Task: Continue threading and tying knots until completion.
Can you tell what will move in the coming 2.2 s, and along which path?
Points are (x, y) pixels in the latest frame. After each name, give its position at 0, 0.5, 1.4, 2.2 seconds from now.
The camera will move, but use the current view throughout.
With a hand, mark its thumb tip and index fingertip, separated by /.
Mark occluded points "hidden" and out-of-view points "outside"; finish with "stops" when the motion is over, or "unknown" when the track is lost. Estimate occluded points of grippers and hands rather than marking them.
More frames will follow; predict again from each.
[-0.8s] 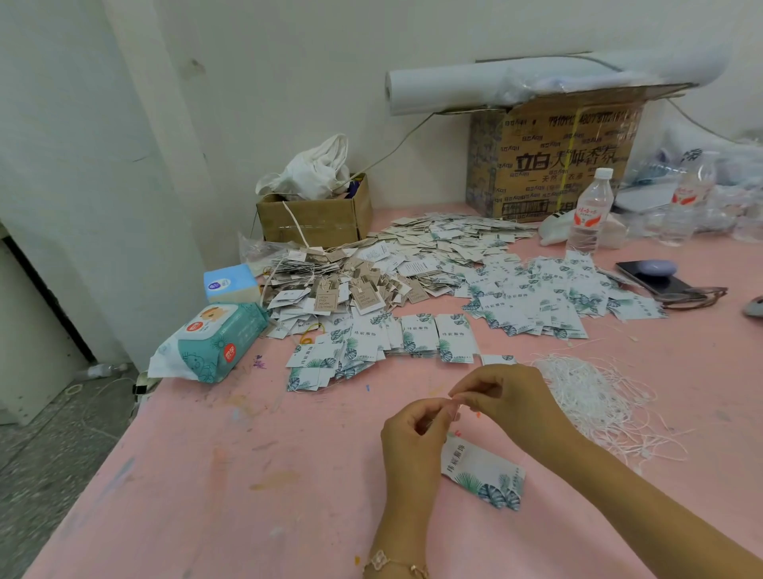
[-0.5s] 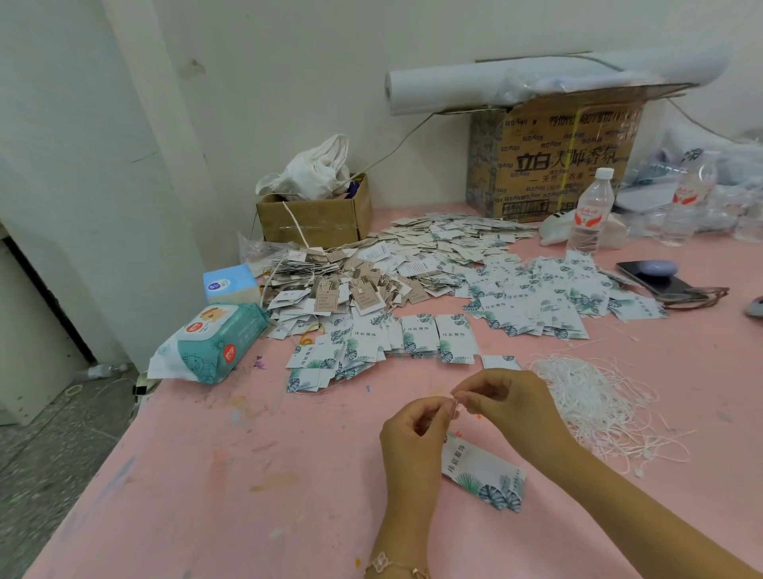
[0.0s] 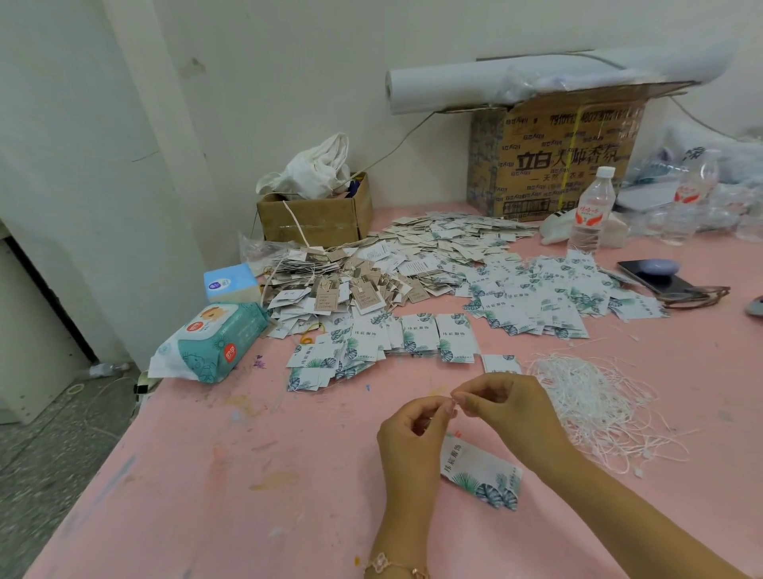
white tag with green leaf print: (479, 473) (477, 471) (451, 438) (527, 304)
thin white string: (453, 405) (451, 404) (395, 401) hidden
left hand: (450, 404)/(458, 400) (450, 405)/(455, 399) (379, 387)/(388, 379) (383, 403)/(394, 390)
right hand: (453, 399)/(453, 397) (451, 395)/(450, 396) (441, 440)/(434, 395) (535, 292)/(547, 294)

